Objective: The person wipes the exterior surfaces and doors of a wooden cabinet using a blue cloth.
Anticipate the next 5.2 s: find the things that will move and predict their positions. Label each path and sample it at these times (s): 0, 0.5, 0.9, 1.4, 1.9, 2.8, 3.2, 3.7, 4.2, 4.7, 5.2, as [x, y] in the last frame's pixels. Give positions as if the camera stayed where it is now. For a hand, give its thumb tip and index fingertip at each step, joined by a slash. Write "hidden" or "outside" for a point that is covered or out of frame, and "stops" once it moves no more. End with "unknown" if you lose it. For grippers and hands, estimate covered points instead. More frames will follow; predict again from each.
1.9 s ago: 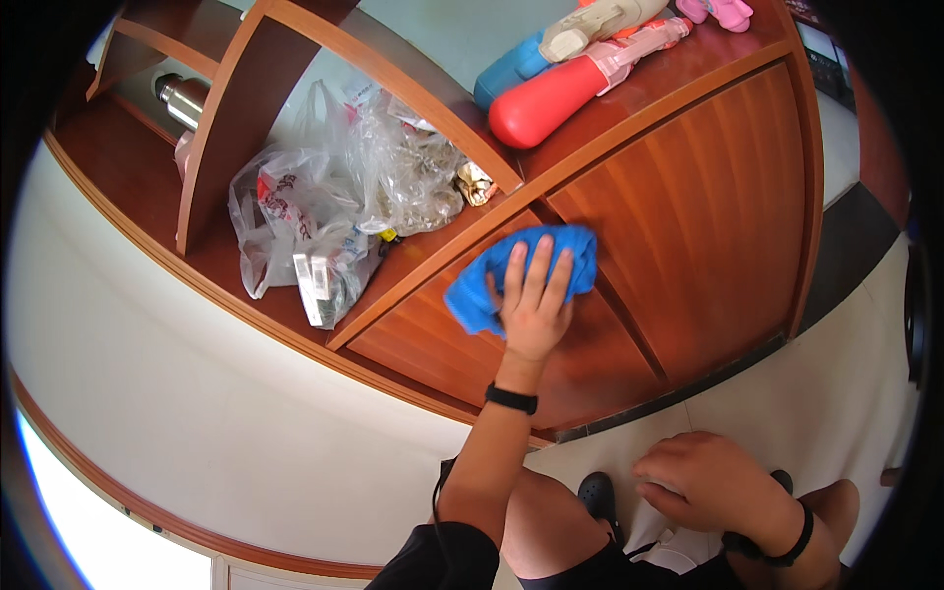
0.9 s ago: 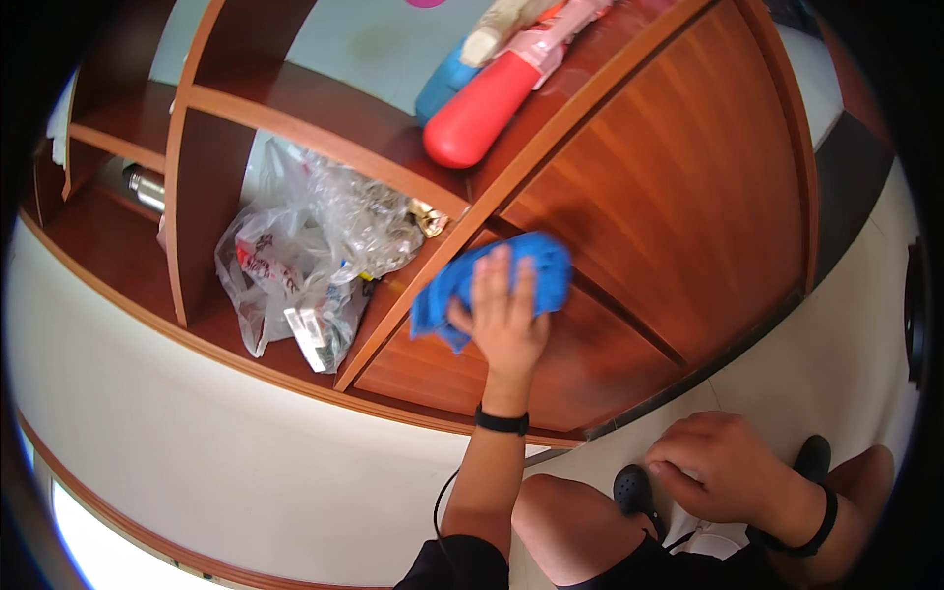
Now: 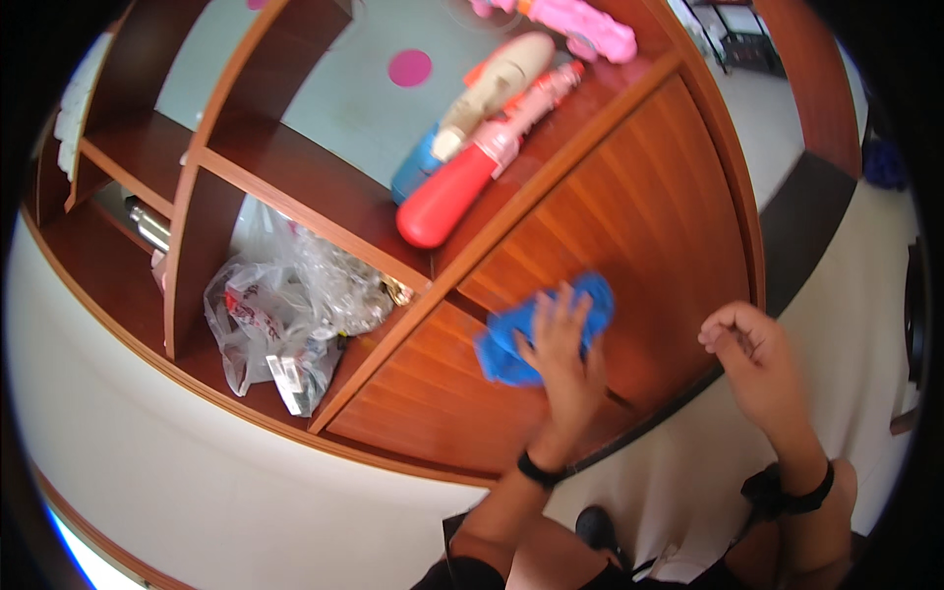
blue cloth: [543, 330] [692, 382] [326, 175] [349, 220] [278, 190] [388, 253] outside [245, 118] [322, 26] [289, 50] [288, 102]
left hand: [594, 329]/[590, 292] [651, 338]/[652, 309] [469, 361]/[439, 342] [440, 377]/[435, 366] [460, 398]/[456, 386] [478, 407]/[478, 395] [485, 408]/[486, 397] [457, 380]/[419, 351] [456, 386]/[403, 355] [456, 392]/[407, 353] [474, 404]/[446, 366]
right hand: [720, 326]/[717, 332] [714, 333]/[661, 339] [265, 131]/[272, 100] [382, 234]/[326, 213] [321, 204]/[280, 200] [415, 236]/[366, 236] unknown

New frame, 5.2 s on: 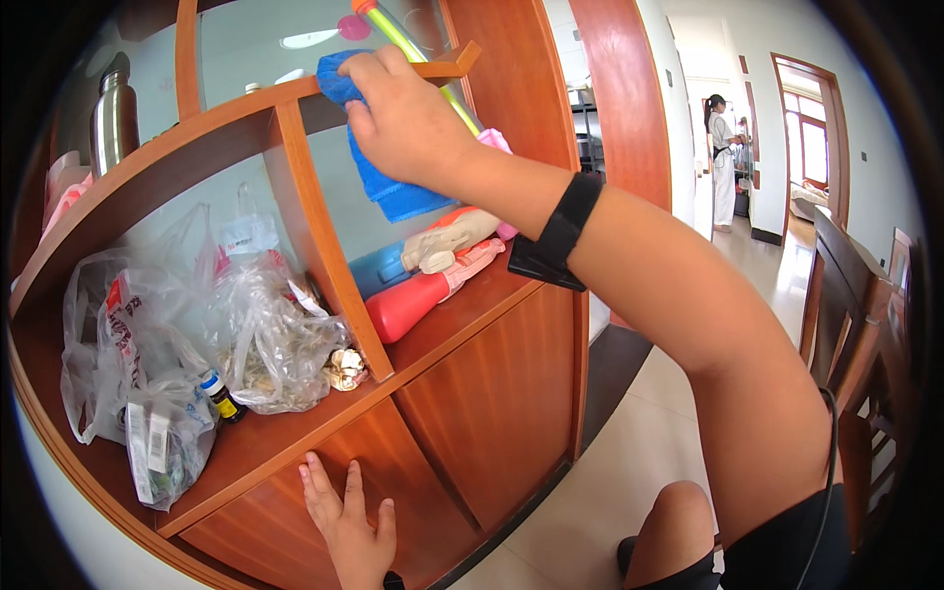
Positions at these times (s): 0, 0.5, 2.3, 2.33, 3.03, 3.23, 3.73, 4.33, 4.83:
blue cloth: [372, 145] [503, 103] [216, 172] [205, 178] [167, 161] [401, 188] [485, 501] [554, 542] [540, 537]
left hand: [387, 508]/[358, 467] [396, 515]/[376, 483] [395, 527]/[377, 500] [396, 529]/[379, 502] [391, 544]/[375, 517] [399, 534]/[380, 509] [437, 511]/[469, 464] [535, 547]/[543, 516] [528, 534]/[531, 521]
right hand: [372, 100]/[372, 70] [490, 66]/[488, 45] [187, 128]/[178, 97] [181, 137]/[170, 108] [168, 169]/[137, 163] [344, 152]/[312, 130] [509, 461]/[482, 447] [573, 550]/[532, 472] [576, 523]/[551, 505]

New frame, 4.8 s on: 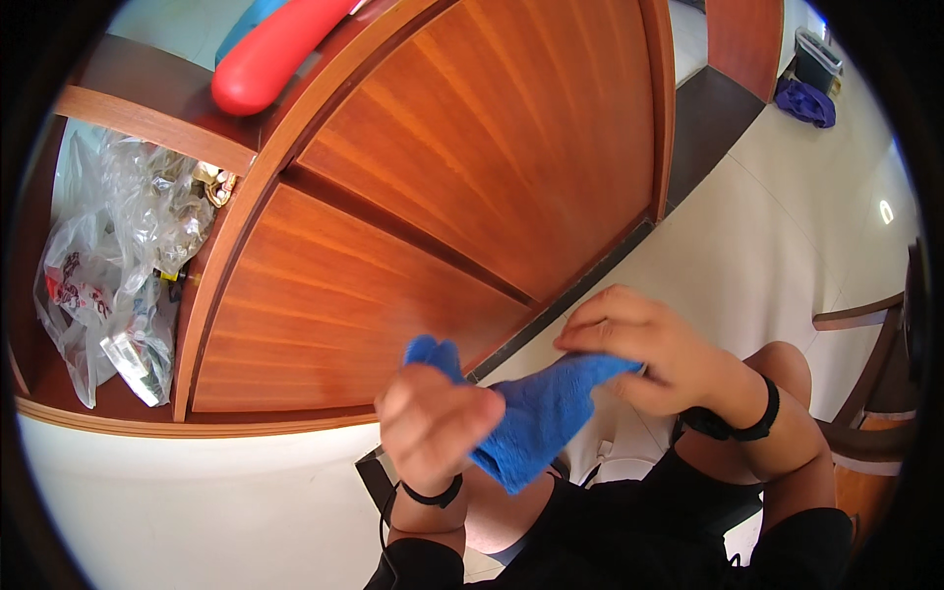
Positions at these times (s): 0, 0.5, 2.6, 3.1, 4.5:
blue cloth: [531, 410] [591, 426] [595, 198] [600, 150] [653, 25]
left hand: [512, 404]/[506, 396] [490, 360]/[588, 329] [417, 289]/[387, 259] [429, 283]/[421, 260] [441, 288]/[422, 254]
right hand: [602, 384]/[569, 344] [605, 273]/[573, 306] [593, 156]/[580, 145] [577, 134]/[621, 111] [643, 11]/outside

